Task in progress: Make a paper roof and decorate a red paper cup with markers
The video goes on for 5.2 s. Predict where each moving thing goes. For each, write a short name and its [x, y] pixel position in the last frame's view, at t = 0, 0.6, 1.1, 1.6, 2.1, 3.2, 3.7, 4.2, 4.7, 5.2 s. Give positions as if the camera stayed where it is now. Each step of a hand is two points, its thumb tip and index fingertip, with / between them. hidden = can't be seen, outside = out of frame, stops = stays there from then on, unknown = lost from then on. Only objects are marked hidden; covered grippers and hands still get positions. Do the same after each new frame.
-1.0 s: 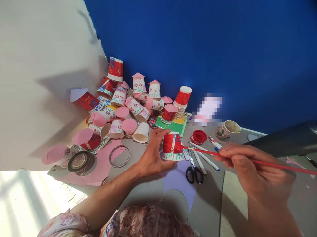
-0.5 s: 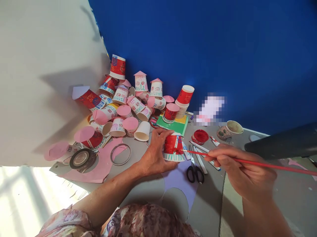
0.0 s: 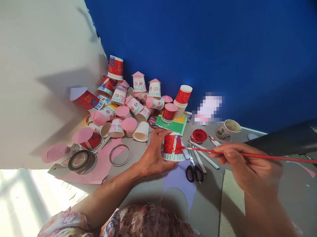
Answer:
red decorated paper cup: [173, 147] [176, 146] [179, 145] [180, 144] [180, 145] [177, 142] [181, 150] [177, 158] [170, 153] [170, 155]
long red paintbrush: [248, 155] [260, 154] [266, 152] [270, 152] [270, 152] [299, 162] [215, 172] [212, 181] [242, 165] [236, 163]
left hand: [176, 162]/[174, 133] [176, 161]/[174, 133] [176, 161]/[174, 132] [177, 161]/[173, 131] [176, 161]/[174, 132] [172, 153]/[172, 132] [175, 170]/[178, 130] [169, 171]/[180, 138] [162, 165]/[174, 140] [162, 167]/[175, 141]
right hand: [225, 147]/[217, 152] [234, 144]/[222, 153] [240, 141]/[228, 149] [238, 143]/[227, 152] [238, 142]/[226, 150] [260, 142]/[236, 139] [185, 174]/[196, 134] [182, 179]/[189, 142] [210, 156]/[203, 161] [211, 156]/[203, 161]

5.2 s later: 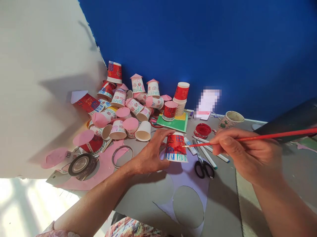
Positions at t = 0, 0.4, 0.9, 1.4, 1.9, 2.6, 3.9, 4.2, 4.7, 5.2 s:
red decorated paper cup: [176, 147] [176, 147] [176, 143] [178, 143] [179, 142] [179, 141] [179, 142] [179, 142] [173, 140] [169, 139]
long red paintbrush: [248, 139] [249, 137] [255, 134] [268, 133] [279, 127] [294, 123] [309, 120] [312, 120] outside outside
left hand: [169, 162]/[179, 132] [172, 162]/[177, 132] [170, 160]/[174, 130] [170, 160]/[173, 130] [172, 159]/[173, 129] [176, 157]/[172, 128] [178, 159]/[173, 129] [178, 159]/[173, 129] [171, 158]/[172, 127] [167, 159]/[178, 139]
right hand: [219, 138]/[211, 144] [223, 134]/[215, 142] [226, 131]/[219, 140] [231, 130]/[222, 141] [240, 124]/[229, 135] [256, 118]/[240, 130] [252, 118]/[234, 132] [254, 117]/[236, 131] [270, 112]/[248, 128] [268, 118]/[250, 127]

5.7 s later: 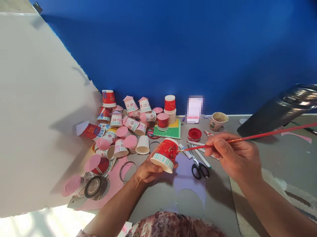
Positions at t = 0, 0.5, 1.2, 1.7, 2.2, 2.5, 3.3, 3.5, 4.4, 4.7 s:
red decorated paper cup: [165, 155] [163, 153] [162, 151] [162, 148] [158, 143] [157, 142] [159, 139] [159, 139] [161, 141] [162, 142]
long red paintbrush: [245, 138] [242, 136] [239, 132] [259, 123] [267, 111] [276, 98] [230, 97] [224, 96] stops
left hand: [164, 172]/[168, 145] [162, 168]/[167, 145] [161, 166]/[168, 143] [156, 162]/[167, 148] [150, 145]/[163, 148] [150, 144]/[162, 149] [154, 142]/[160, 143] [154, 142]/[159, 144] [153, 143]/[161, 145] [154, 142]/[164, 147]
right hand: [213, 139]/[207, 146] [215, 136]/[208, 144] [209, 136]/[203, 145] [226, 119]/[218, 124] [238, 110]/[233, 114] [240, 104]/[236, 112] unknown

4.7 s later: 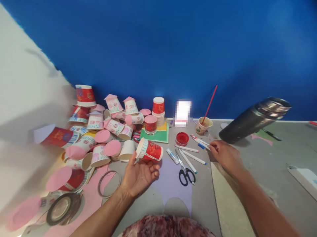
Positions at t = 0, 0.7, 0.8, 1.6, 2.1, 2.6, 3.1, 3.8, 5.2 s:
red decorated paper cup: [150, 151] [150, 153] [151, 152] [164, 162] [164, 162] [162, 160] [162, 160] [161, 159] [157, 164]
left hand: [140, 151]/[151, 156] [141, 153]/[153, 158] [141, 154]/[153, 158] [163, 180]/[155, 151] [165, 178]/[155, 151] [165, 176]/[154, 150] [163, 174]/[153, 150] [162, 170]/[152, 148] [156, 178]/[154, 150]
right hand: [210, 146]/[210, 148] [208, 147]/[207, 148] [208, 147]/[207, 148] [206, 148]/[206, 148] [206, 147]/[206, 148] [210, 145]/[208, 146] [209, 145]/[207, 147] [194, 159]/[200, 160] [188, 166]/[185, 163]

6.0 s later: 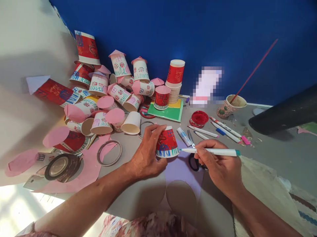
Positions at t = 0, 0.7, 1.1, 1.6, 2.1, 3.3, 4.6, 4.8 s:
red decorated paper cup: [167, 143] [170, 150] [170, 152] [170, 151] [171, 151] [173, 150] stops
white marker with teal end: [211, 151] [211, 158] [211, 160] [210, 163] [212, 161] [218, 161] [215, 164] [221, 160]
left hand: [160, 157]/[168, 126] [164, 165]/[175, 133] stops
right hand: [198, 146]/[196, 151] [195, 152]/[195, 155] [195, 154]/[194, 158] [192, 158]/[191, 158] [193, 155]/[192, 158] [198, 154]/[197, 158] [195, 157]/[194, 161] [201, 153]/[199, 159]

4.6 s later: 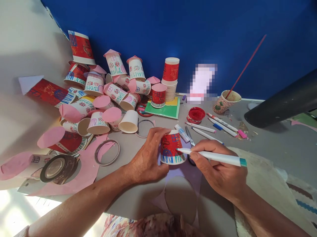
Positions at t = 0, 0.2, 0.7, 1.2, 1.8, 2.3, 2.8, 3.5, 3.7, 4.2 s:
red decorated paper cup: [172, 147] [173, 146] [174, 147] [173, 147] [171, 149] [172, 149] [172, 149] [174, 138] stops
white marker with teal end: [212, 156] [217, 152] [213, 155] [213, 156] [211, 159] [209, 157] [213, 156] [207, 149] [208, 155] [201, 161]
left hand: [163, 162]/[173, 132] [163, 161]/[172, 130] [163, 162]/[171, 130] [163, 161]/[173, 132] [164, 163]/[174, 134] [164, 163]/[175, 134] [164, 163]/[175, 133] [174, 160]/[164, 126] [172, 159]/[164, 125] [175, 165]/[166, 124]
right hand: [193, 151]/[192, 154] [198, 147]/[197, 152] [193, 151]/[193, 155] [193, 151]/[193, 155] [191, 153]/[191, 157] [191, 152]/[192, 157] [192, 150]/[192, 155] [187, 155]/[191, 139] [193, 149]/[191, 147] [192, 156]/[184, 154]

